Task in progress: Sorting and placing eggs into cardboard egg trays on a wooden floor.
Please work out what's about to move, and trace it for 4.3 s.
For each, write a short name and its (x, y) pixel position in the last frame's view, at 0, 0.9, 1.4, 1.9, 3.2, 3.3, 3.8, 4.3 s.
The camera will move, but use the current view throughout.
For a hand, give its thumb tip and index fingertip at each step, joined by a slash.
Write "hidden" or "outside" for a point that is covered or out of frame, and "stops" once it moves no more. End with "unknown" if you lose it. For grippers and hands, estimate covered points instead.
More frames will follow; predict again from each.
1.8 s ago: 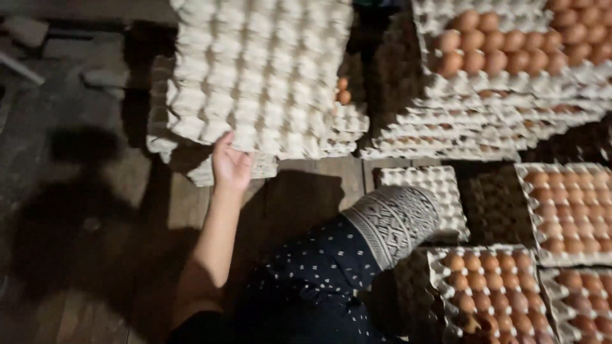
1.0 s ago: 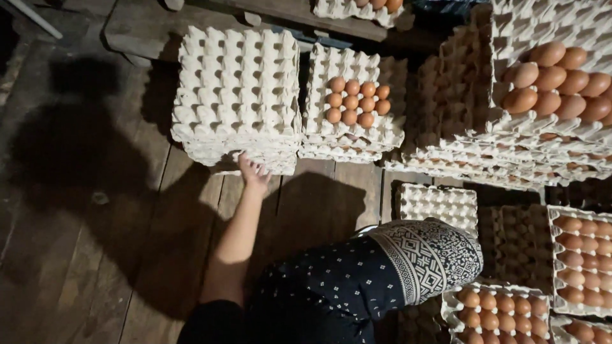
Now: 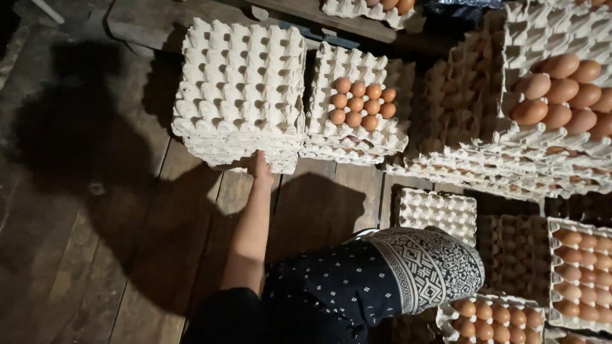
empty cardboard egg tray: (241, 78) (239, 179) (291, 182) (365, 185) stops
stack of empty egg trays: (243, 141) (242, 201) (292, 197) (367, 191) stops
left hand: (260, 148)/(257, 150) (252, 252)/(257, 246) unknown
right hand: (515, 315)/(501, 316) outside outside outside outside outside outside outside

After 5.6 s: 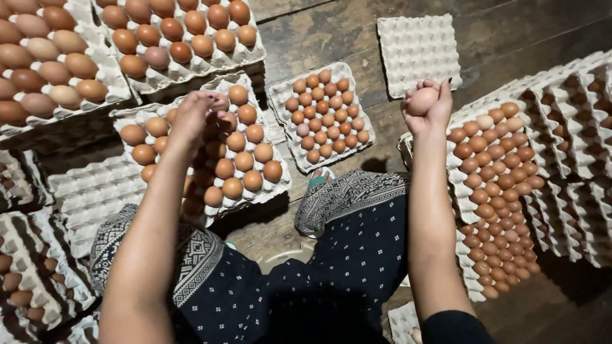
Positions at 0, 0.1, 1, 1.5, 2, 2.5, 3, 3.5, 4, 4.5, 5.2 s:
pale pink egg: (422, 100) (424, 100) (175, 145) outside outside outside hidden hidden hidden hidden hidden
brown egg: (133, 135) (133, 135) (133, 135) (133, 135) (133, 135) (133, 135) (133, 135) (133, 135) (133, 100) (109, 115) (63, 142)
left hand: (212, 98)/(216, 93) (202, 94)/(206, 90) (170, 110)/(194, 110) outside outside outside outside (115, 94)/(97, 78) (148, 97)/(141, 91) (152, 90)/(143, 88) (80, 107)/(89, 114)
right hand: (446, 79)/(429, 82) (447, 80)/(429, 82) (188, 163)/(170, 120) (196, 143)/(180, 130) (224, 109)/(214, 99) (221, 110)/(210, 100) (220, 96)/(218, 90) (264, 97)/(260, 82) (269, 111)/(265, 92) (233, 131)/(236, 117) (217, 130)/(211, 112)

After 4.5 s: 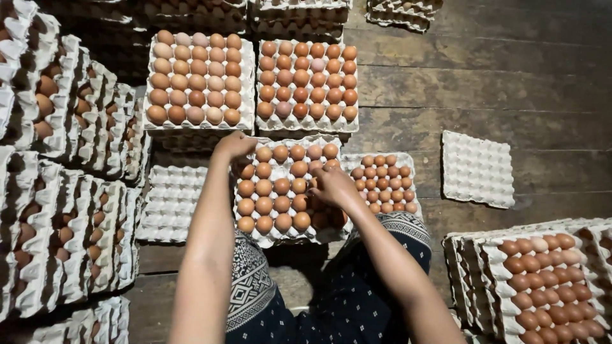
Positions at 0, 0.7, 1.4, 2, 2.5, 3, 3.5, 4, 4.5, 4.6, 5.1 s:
brown egg: (231, 157) (202, 169) hidden hidden hidden hidden (242, 213) (129, 292) outside outside outside
large brown egg: (301, 221) (301, 221) (301, 221) hidden hidden (298, 213) (254, 179) (146, 240) outside outside outside
brown egg: (300, 203) (300, 203) (300, 203) (303, 193) (299, 190) (299, 189) (305, 176) (248, 199) outside outside outside
left hand: (256, 145)/(248, 142) (214, 146)/(217, 152) (244, 195)/(239, 190) (305, 213)/(305, 204) (296, 214)/(298, 202) (301, 222)/(295, 205) (254, 177)/(257, 162) (131, 226)/(147, 203) outside outside outside
right hand: (313, 191)/(317, 181) (300, 187)/(299, 172) (341, 171)/(341, 158) (315, 195)/(316, 184) (307, 199)/(304, 182) (305, 198)/(300, 183) (300, 187)/(296, 164) (253, 170)/(238, 184) (8, 230)/outside outside outside

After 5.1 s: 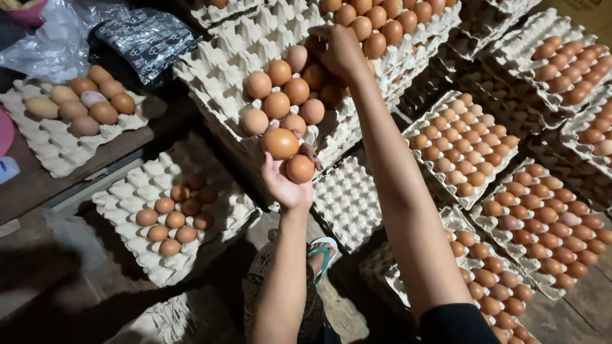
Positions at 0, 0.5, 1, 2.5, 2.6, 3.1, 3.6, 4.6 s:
brown egg: (299, 169) (314, 161) (318, 171) (276, 33) (276, 33) (276, 33) (276, 33) hidden
large brown egg: (280, 143) (296, 130) (305, 139) (285, 143) (283, 146) (215, 91) (213, 100) (255, 95)
left hand: (266, 152)/(278, 123) (285, 141)/(302, 116) (293, 142)/(302, 125) (279, 150)/(271, 133) (287, 150)/(270, 134) (228, 146)/(207, 129) (228, 134)/(215, 115) (298, 134)/(273, 109)
right hand: (318, 49)/(310, 31) (341, 48)/(338, 30) (313, 154)/(294, 118) (315, 98)/(316, 116) (293, 131)/(297, 153) (230, 109)/(212, 78) (225, 92)/(214, 76) (379, 291)/(374, 283)

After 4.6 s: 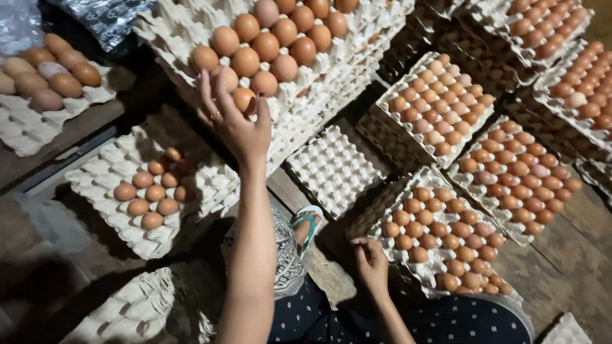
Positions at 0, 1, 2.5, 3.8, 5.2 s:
left hand: (256, 99)/(225, 73) (259, 76)/(243, 66) (360, 91)/(377, 64) (339, 97)/(356, 76) (326, 93)/(334, 76)
right hand: (359, 249)/(354, 243) (420, 288)/(418, 278) (422, 265)/(438, 249) (453, 252)/(463, 262) (417, 179)/(419, 173)

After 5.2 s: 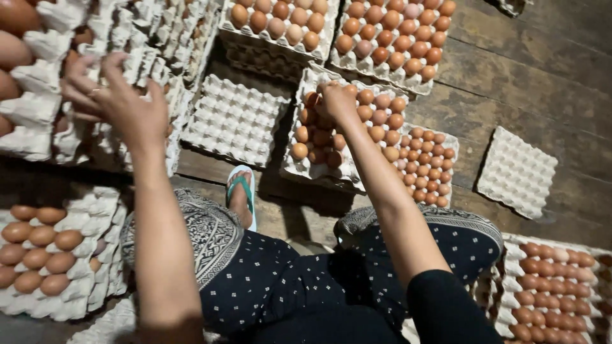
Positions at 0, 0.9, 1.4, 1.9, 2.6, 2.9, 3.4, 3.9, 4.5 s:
brown egg: (320, 139) (321, 132) (322, 128) (325, 121) (102, 44) outside outside outside outside
left hand: (142, 83)/(127, 60) (157, 84)/(142, 62) (157, 88)/(143, 67) (150, 89)/(138, 69) (101, 97)/(82, 85) (93, 100)/(77, 89) (72, 100)/(59, 90) stops
right hand: (324, 104)/(324, 96) (308, 112)/(310, 107) (326, 135)/(324, 129) (332, 135)/(326, 115) (131, 53)/(106, 23) outside outside outside outside

